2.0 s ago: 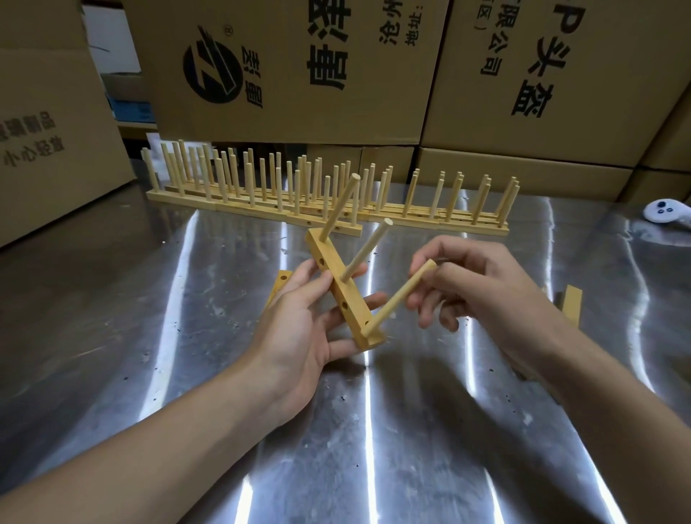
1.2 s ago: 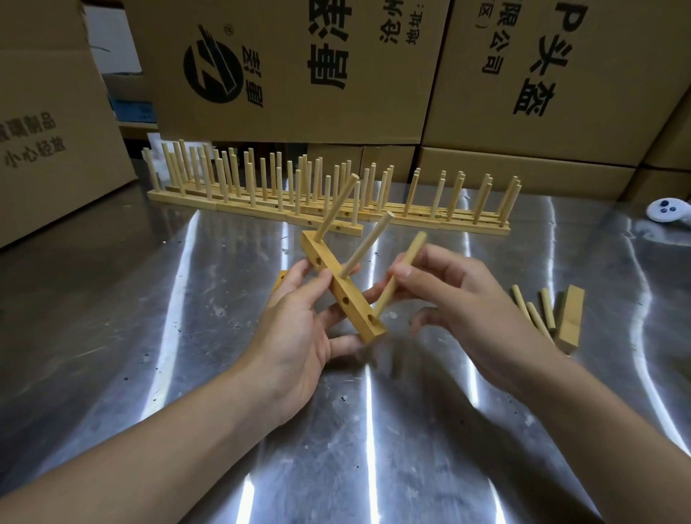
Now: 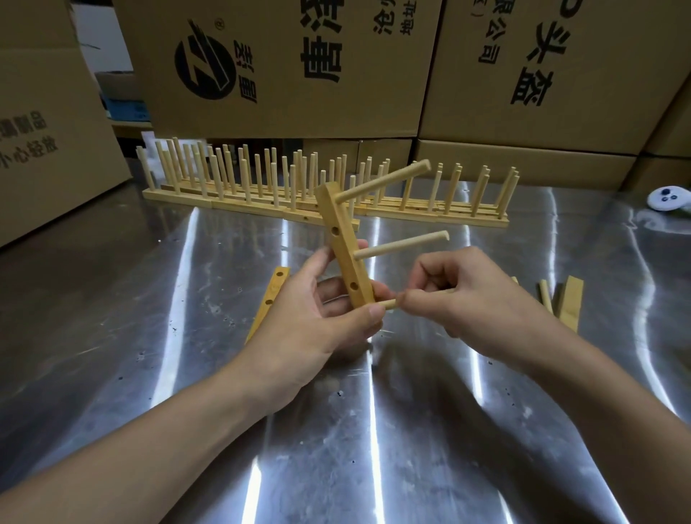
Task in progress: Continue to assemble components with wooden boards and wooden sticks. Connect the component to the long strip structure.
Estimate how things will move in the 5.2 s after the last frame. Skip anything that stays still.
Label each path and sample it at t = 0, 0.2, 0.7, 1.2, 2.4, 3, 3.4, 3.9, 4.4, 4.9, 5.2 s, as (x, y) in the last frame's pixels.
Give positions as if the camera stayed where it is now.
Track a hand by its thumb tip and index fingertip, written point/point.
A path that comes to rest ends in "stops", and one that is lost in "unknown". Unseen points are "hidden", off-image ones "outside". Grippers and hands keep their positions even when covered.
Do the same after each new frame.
wooden board with two pegs fitted: (345, 248) (342, 247) (363, 269) (372, 275) (367, 270) (359, 305) (351, 288) (357, 295) (392, 241) (397, 225) (397, 225)
wooden stick: (419, 300) (422, 300) (436, 328) (443, 332) (428, 229) (408, 262) (403, 248) (411, 264) (431, 218) (430, 204) (431, 205)
left hand: (381, 311)/(367, 248) (383, 310)/(368, 248) (398, 329)/(392, 271) (405, 335)/(403, 272) (342, 290)/(289, 154) (318, 318)/(323, 220) (314, 300)/(311, 212) (327, 312)/(327, 217) (315, 275)/(298, 206) (303, 266)/(298, 233) (302, 267)/(299, 238)
right hand: (399, 298)/(411, 308) (402, 293)/(403, 310) (471, 216)/(393, 259) (463, 226)/(386, 267) (422, 296)/(432, 183) (403, 319)/(403, 218) (382, 304)/(407, 205) (367, 258)/(377, 258) (399, 211)/(406, 213) (401, 199)/(409, 199) (396, 193)/(405, 186)

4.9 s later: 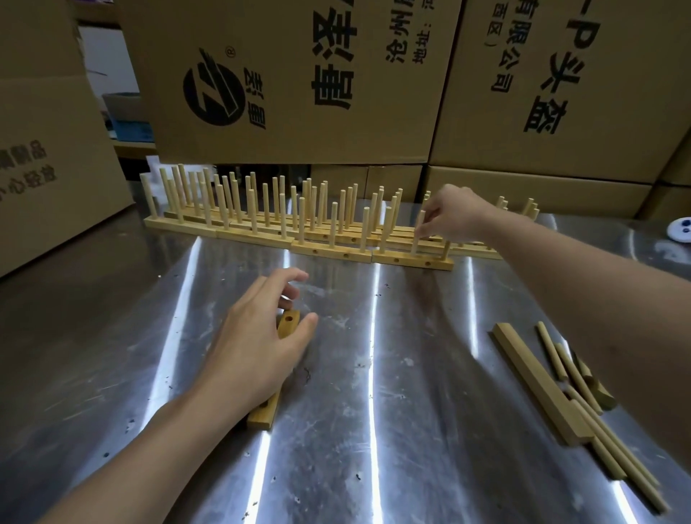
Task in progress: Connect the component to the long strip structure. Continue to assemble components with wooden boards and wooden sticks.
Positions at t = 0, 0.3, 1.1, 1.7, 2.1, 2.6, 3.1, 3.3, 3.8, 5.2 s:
wooden board with holes: (542, 381) (542, 381) (523, 381) (349, 344) (357, 350) (370, 362) (367, 361) (367, 362) (365, 361) (338, 335)
wooden stick: (615, 438) (615, 438) (615, 438) (615, 438) (615, 438) (593, 441) (440, 343) (411, 322) (436, 327) (477, 278)
left hand: (314, 311)/(309, 275) (313, 312)/(310, 281) (307, 308)/(309, 285) (355, 311)/(372, 303) (361, 343)/(363, 306) (365, 359)/(377, 319) (362, 356)/(371, 317) (368, 338)/(379, 320) (372, 336)/(378, 311) (364, 310)/(358, 261)
right hand: (416, 232)/(424, 232) (410, 226)/(420, 217) (487, 352)/(523, 367) (368, 323)/(363, 329) (559, 330)/(591, 348) (529, 401)/(582, 418) (449, 328)/(447, 340) (428, 310)/(428, 314) (419, 321)/(416, 324) (470, 291)/(456, 275)

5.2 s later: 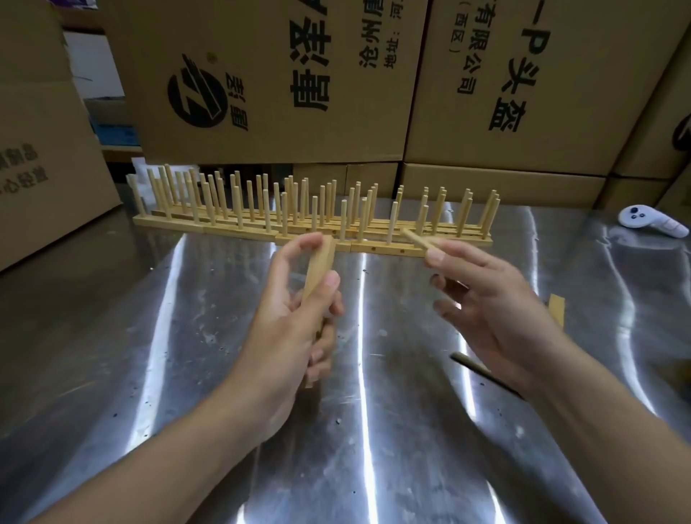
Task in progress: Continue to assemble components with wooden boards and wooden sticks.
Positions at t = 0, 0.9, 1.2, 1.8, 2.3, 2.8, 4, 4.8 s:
wooden board with holes: (315, 297) (323, 333) (323, 336) (339, 322) (340, 313) (361, 323) (371, 339) (352, 318)
wooden stick: (430, 248) (414, 278) (405, 276) (403, 292) (403, 283) (432, 331) (434, 338) (405, 304)
left hand: (338, 279)/(331, 238) (337, 281)/(365, 275) (336, 286)/(364, 288) (375, 315)/(370, 261) (376, 302)/(359, 247) (378, 320)/(385, 324) (391, 343)/(377, 358) (367, 304)/(376, 313)
right hand: (427, 262)/(417, 251) (408, 272)/(424, 281) (404, 275)/(392, 270) (384, 292)/(376, 284) (390, 269)/(369, 284) (485, 213)/(375, 257) (497, 213)/(391, 272) (379, 298)/(387, 313)

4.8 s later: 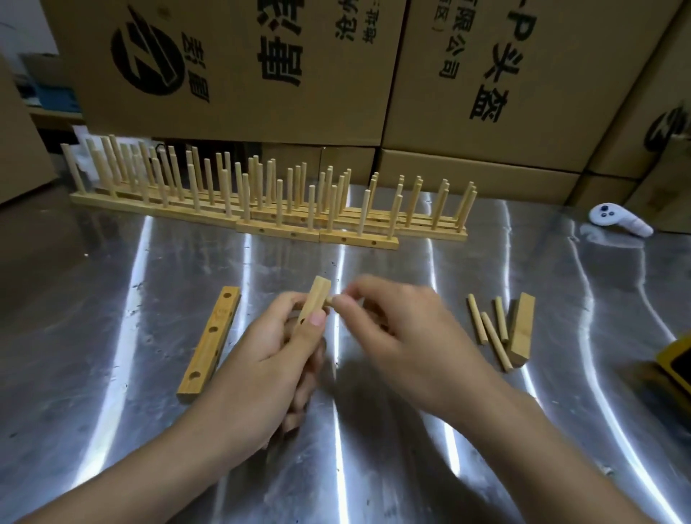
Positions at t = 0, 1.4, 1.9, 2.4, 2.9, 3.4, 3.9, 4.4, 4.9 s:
wooden board with holes: (306, 322) (284, 353) (278, 354) (279, 354) (283, 356) (289, 354) (293, 331) (281, 359) (275, 355)
wooden stick: (365, 308) (342, 293) (422, 307) (427, 351) stops
wooden stick: hidden hidden (496, 393) (496, 393) (481, 373) (350, 305) (361, 309) (344, 293) (326, 278)
left hand: (322, 307)/(334, 315) (286, 288)/(323, 308) (308, 306)/(317, 310) (309, 309)/(321, 313) (295, 293)/(328, 312) (298, 290)/(330, 296) (304, 291)/(336, 264) (287, 292)/(314, 319) (282, 296)/(311, 297)
right hand: (337, 299)/(347, 315) (375, 273)/(362, 276) (429, 304)/(441, 307) (496, 343)/(513, 361) (479, 373)/(495, 387) (336, 296)/(353, 304) (334, 293)/(338, 328) (405, 213)/(366, 275) (503, 357)/(519, 367)

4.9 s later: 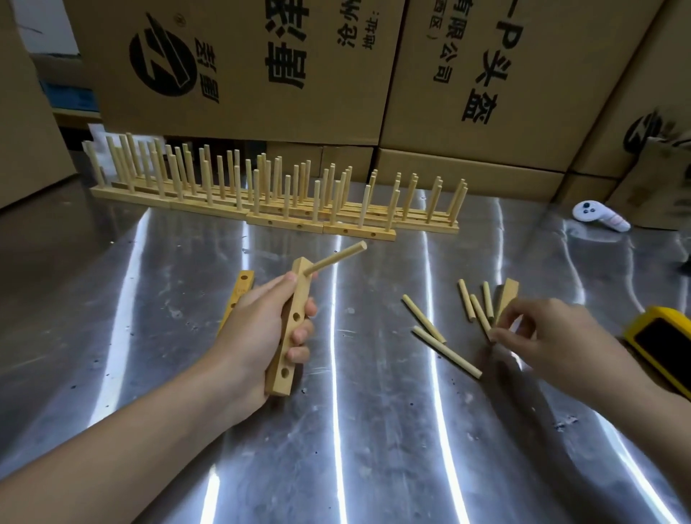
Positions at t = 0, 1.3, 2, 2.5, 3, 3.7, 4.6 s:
wooden board with holes: (290, 326) (295, 317) (291, 313) (291, 317) (293, 312) (287, 304) (283, 301)
wooden stick: (336, 258) (327, 237) (345, 251) (346, 256) (325, 246) (301, 229) (305, 222)
wooden stick: (483, 318) (328, 315) (330, 307) (338, 313) (334, 292) (317, 268) (314, 265)
wooden stick: (488, 299) (488, 299) (488, 299) (488, 299) (488, 299) (389, 282) (359, 302)
left hand: (297, 275)/(321, 276) (294, 260)/(330, 265) (292, 252)/(320, 274) (290, 257)/(323, 273) (280, 262)/(301, 263) (268, 256)/(294, 253) (270, 247)/(302, 248)
right hand: (489, 330)/(502, 337) (356, 323)/(358, 326) (341, 304)/(330, 304) (342, 299)/(330, 332) (459, 284)/(465, 284) (384, 271)/(383, 287) (361, 303)/(362, 306)

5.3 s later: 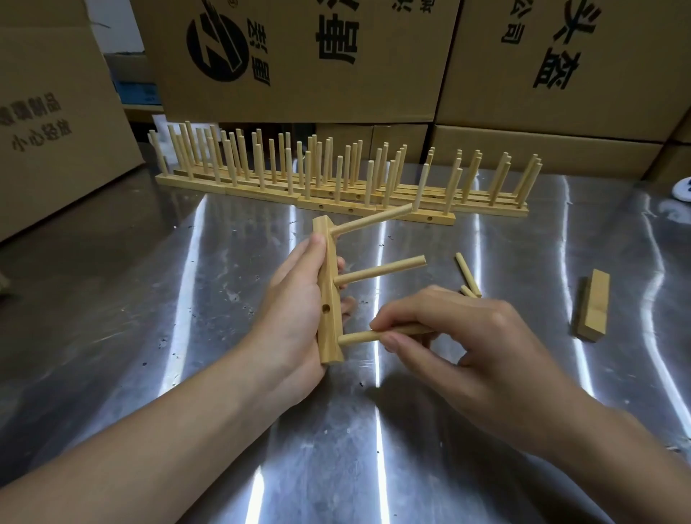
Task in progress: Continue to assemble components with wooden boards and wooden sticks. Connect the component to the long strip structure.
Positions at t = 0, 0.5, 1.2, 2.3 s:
wooden board with holes: (328, 290) (324, 280) (351, 254) (498, 223)
wooden stick: (373, 219) (379, 211) (346, 174) (477, 192)
wooden stick: (380, 270) (380, 274) (387, 216) (510, 197)
wooden stick: (387, 334) (382, 339) (439, 245) (550, 198)
left hand: (319, 230)/(348, 242) (314, 217)/(348, 217) (313, 220)/(322, 213) (365, 270)/(364, 250)
right hand: (389, 334)/(379, 325) (373, 324)/(378, 367) (426, 273)/(441, 216) (533, 214)/(531, 223)

